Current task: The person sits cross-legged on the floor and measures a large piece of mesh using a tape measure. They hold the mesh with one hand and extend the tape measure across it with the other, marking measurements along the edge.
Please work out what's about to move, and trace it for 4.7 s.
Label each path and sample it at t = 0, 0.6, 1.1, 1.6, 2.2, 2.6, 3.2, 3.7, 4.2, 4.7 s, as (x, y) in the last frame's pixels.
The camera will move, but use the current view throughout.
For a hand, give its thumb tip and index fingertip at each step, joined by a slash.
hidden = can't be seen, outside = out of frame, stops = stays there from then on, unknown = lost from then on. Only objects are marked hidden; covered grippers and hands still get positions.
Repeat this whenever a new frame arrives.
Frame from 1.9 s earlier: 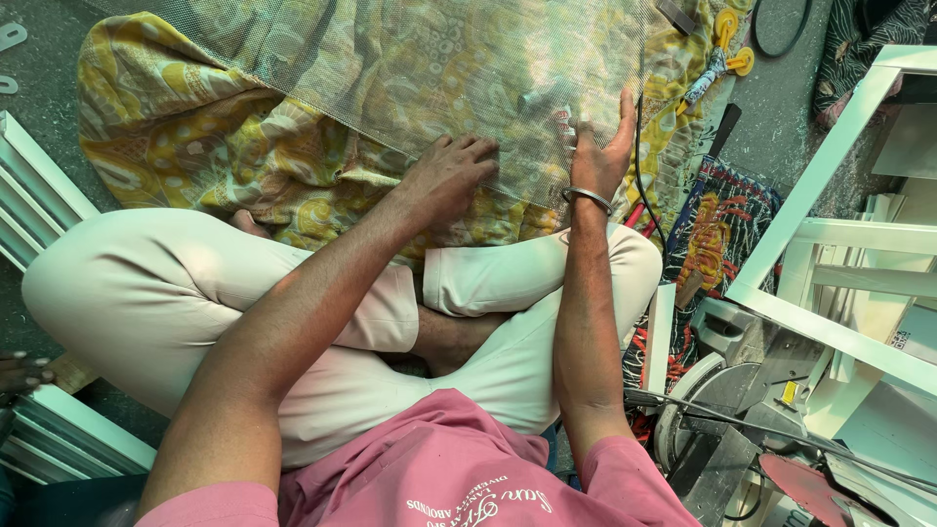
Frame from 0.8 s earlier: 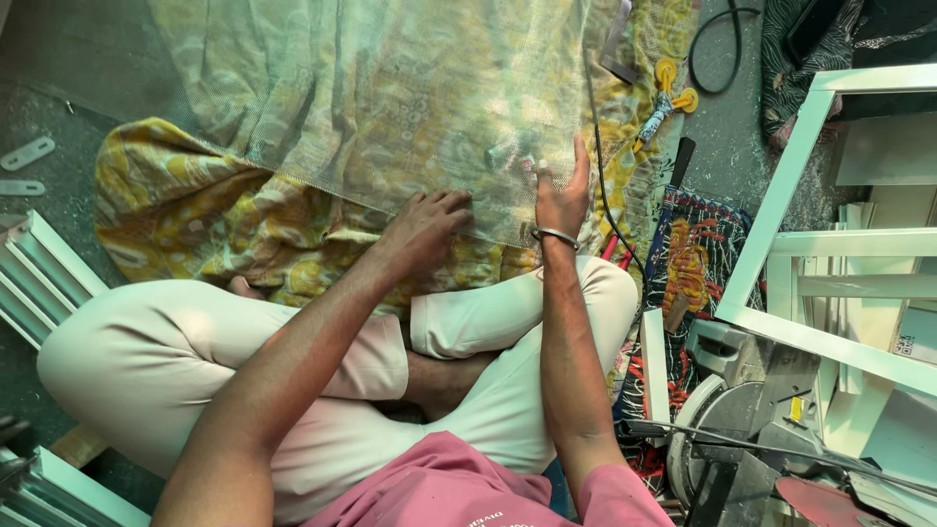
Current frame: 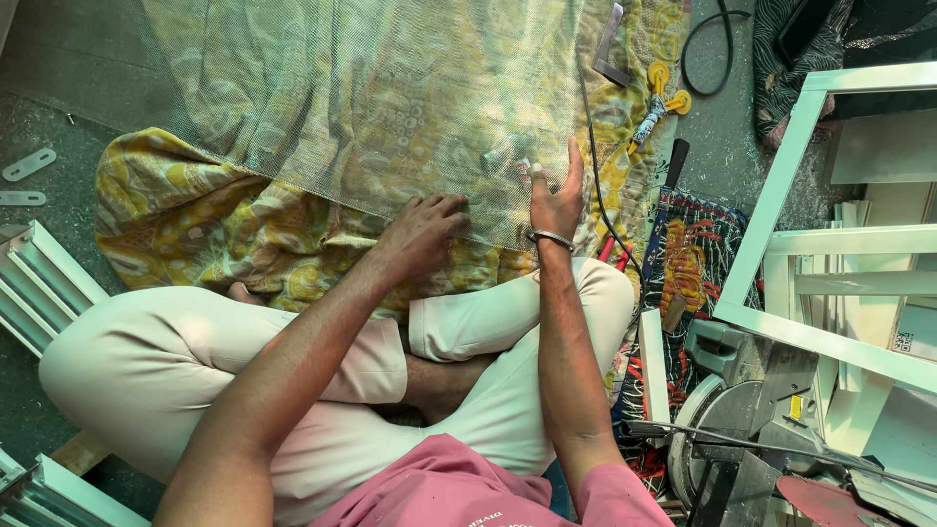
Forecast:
large translucent wire mesh sheet: (388, 100) (388, 104) (376, 133) (395, 139) (387, 144) (395, 151) (405, 130) (384, 101) (295, 82) (220, 103)
left hand: (440, 246)/(466, 220) (437, 245)/(465, 221) (445, 246)/(470, 220) (445, 243)/(471, 215) (448, 237)/(472, 210) (470, 221)/(472, 179) (390, 117)/(376, 138) (405, 120)/(387, 131) (426, 178)/(407, 165) (439, 235)/(418, 181)
right hand: (535, 170)/(574, 137) (534, 169)/(574, 137) (550, 161)/(577, 130) (574, 149)/(556, 145) (577, 164)/(578, 141) (507, 167)/(502, 161) (448, 158)/(450, 145) (454, 141)/(462, 132) (422, 163)/(429, 142) (494, 164)/(490, 176)

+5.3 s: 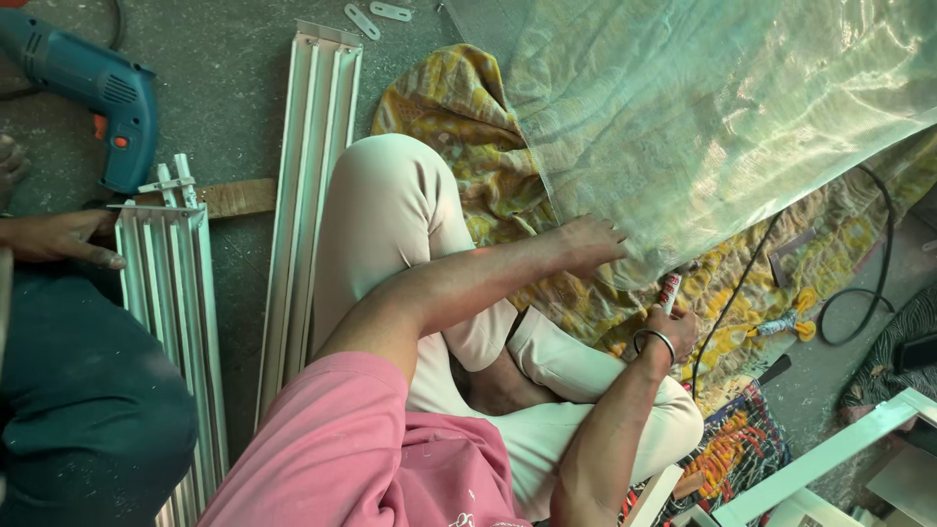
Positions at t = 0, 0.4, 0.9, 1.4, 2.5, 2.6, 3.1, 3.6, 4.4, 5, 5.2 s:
large translucent wire mesh sheet: (703, 117) (710, 127) (698, 119) (686, 140) (729, 166) (719, 204) stops
hammer with red and white handle: (669, 290) (674, 307) (776, 346) (729, 410) (665, 306) (667, 307) (709, 353) (749, 375) (699, 326) (649, 313) (635, 319)
blue and white tape measure: hidden hidden hidden hidden (528, 45) (528, 45) (539, 51) (684, 130) (733, 312) (663, 205) (653, 120)
left hand: (592, 269)/(613, 256) (590, 259)/(603, 256) (591, 256)/(632, 257) (594, 260)/(618, 259) (622, 224)/(631, 219) (630, 203)/(635, 197) (515, 57)/(537, 33) (642, 127)/(653, 96) (695, 288)/(695, 262) (652, 207)/(650, 178) (628, 117)/(627, 80)
right hand: (655, 311)/(671, 313) (659, 305)/(669, 315) (763, 347)/(773, 360) (753, 379)/(735, 379) (653, 300)/(647, 321) (653, 300)/(646, 314) (695, 329)/(677, 352) (731, 348)/(700, 364) (682, 309)/(682, 314) (649, 305)/(645, 311) (637, 306)/(635, 309)

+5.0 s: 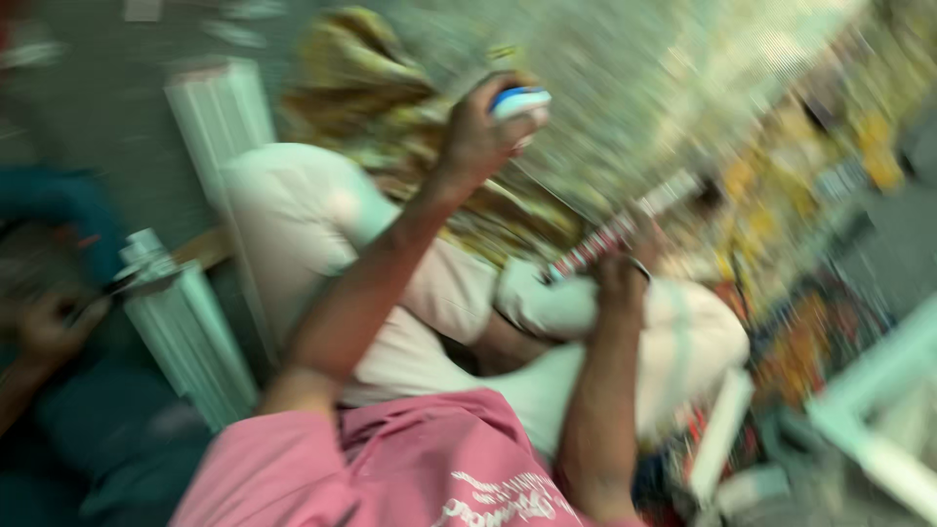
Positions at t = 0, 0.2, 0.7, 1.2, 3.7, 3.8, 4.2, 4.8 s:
hammer with red and white handle: (637, 220) (628, 230) (610, 210) stops
blue and white tape measure: (518, 107) (403, 28) (528, 148) (600, 225) (630, 214) (630, 221) (645, 224) (661, 251)
left hand: (544, 111)/(533, 80) (436, 33)/outside (527, 143)/(541, 120) (568, 224)/(564, 213) unknown
right hand: (641, 211)/(641, 218) (630, 216)/(631, 220) (560, 246)/(585, 227) (577, 225)/(603, 198) (612, 197)/(621, 210) (612, 206)/(626, 219) (629, 222)/(639, 224) (640, 241)/(667, 259)

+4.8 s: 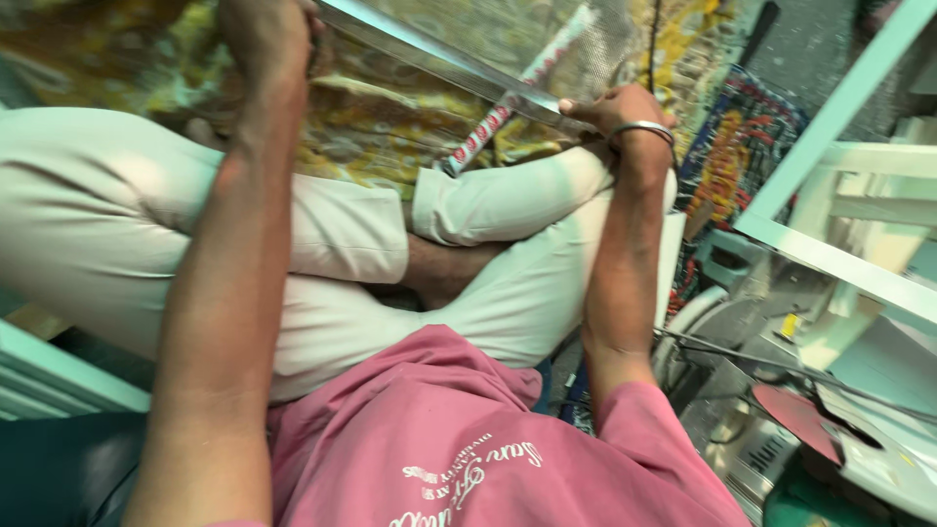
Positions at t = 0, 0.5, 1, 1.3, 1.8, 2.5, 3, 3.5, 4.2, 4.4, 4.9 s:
large translucent wire mesh sheet: (483, 44) (483, 44) (483, 44) (483, 44) (483, 44) (483, 44) (483, 44) (483, 44) (483, 44) (483, 44) outside
blue and white tape measure: (593, 120) (605, 120) (602, 121) (613, 121) (613, 129) (617, 128) (611, 130) (606, 129) (607, 131) (610, 133) (617, 133)
left hand: outside/(306, 6) outside/(289, 9) outside/(248, 4) outside outside outside outside outside stops
right hand: (563, 109)/(594, 121) (584, 112)/(601, 107) (585, 113)/(601, 106) (587, 114)/(597, 105) (589, 121)/(591, 110) (593, 120)/(595, 109) (588, 122)/(588, 108) (584, 123)/(585, 113) (585, 126)/(587, 116) (588, 126)/(589, 117) (605, 121)/(603, 112)

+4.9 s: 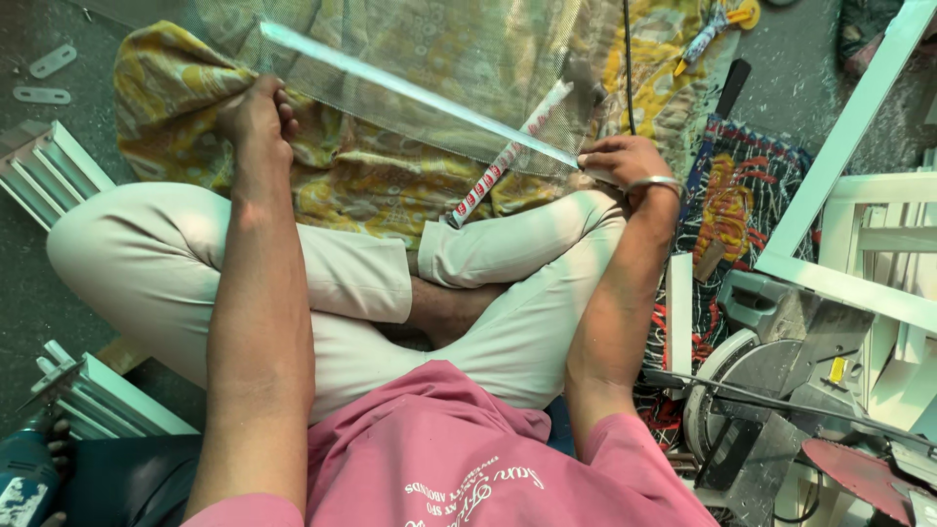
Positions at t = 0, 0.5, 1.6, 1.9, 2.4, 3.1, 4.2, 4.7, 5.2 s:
large translucent wire mesh sheet: (425, 66) (377, 78) (347, 46) (337, 49) (371, 37) outside outside outside outside
blue and white tape measure: (602, 170) (617, 140) (641, 147) (637, 149) (627, 131) hidden (594, 165) (594, 165) hidden
left hand: (277, 79)/(275, 88) (269, 73)/(273, 83) (279, 84)/(254, 71) (282, 86)/(258, 75) (292, 90)/(267, 79) (287, 96)/(273, 82) (269, 84)/(261, 70) (265, 79)/(260, 68) (272, 85)/(263, 76)
right hand: (587, 161)/(585, 153) (626, 112)/(632, 101) (649, 116)/(650, 110) (642, 114)/(645, 111) (635, 107)/(634, 109) (571, 94)/(580, 97) (558, 78)/(577, 41) (520, 98)/(562, 46) (539, 140)/(552, 139)

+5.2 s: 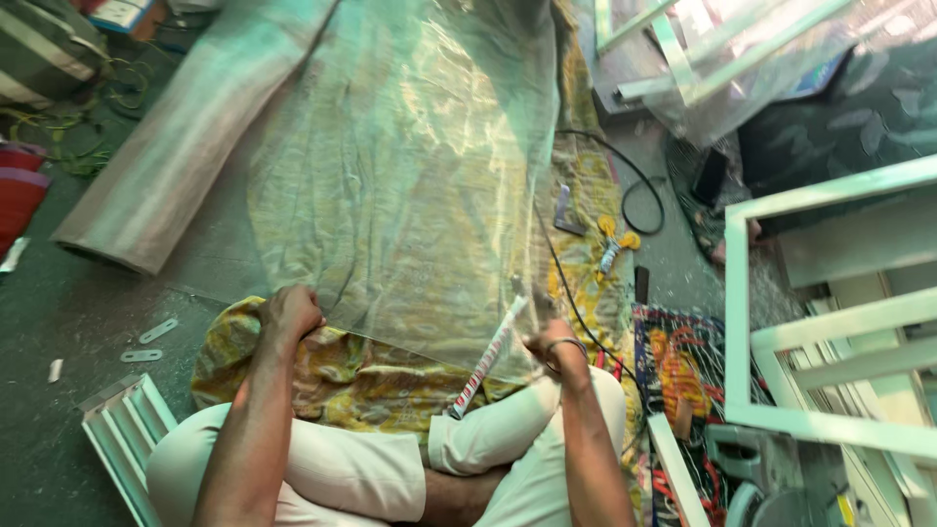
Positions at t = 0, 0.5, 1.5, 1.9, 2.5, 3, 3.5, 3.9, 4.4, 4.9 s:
large translucent wire mesh sheet: (403, 190) (403, 197) (397, 222) (398, 221) (403, 232) (394, 243) (398, 244) (400, 240) (398, 243) (397, 249)
left hand: (322, 318)/(315, 313) (328, 316)/(323, 307) (325, 315)/(323, 309) (328, 314)/(324, 307) (318, 304)/(298, 291) (322, 303)/(311, 301) (325, 309)/(318, 305) stops
right hand: (525, 341)/(535, 340) (529, 334)/(536, 328) (526, 333)/(538, 322) (529, 331)/(542, 318) stops

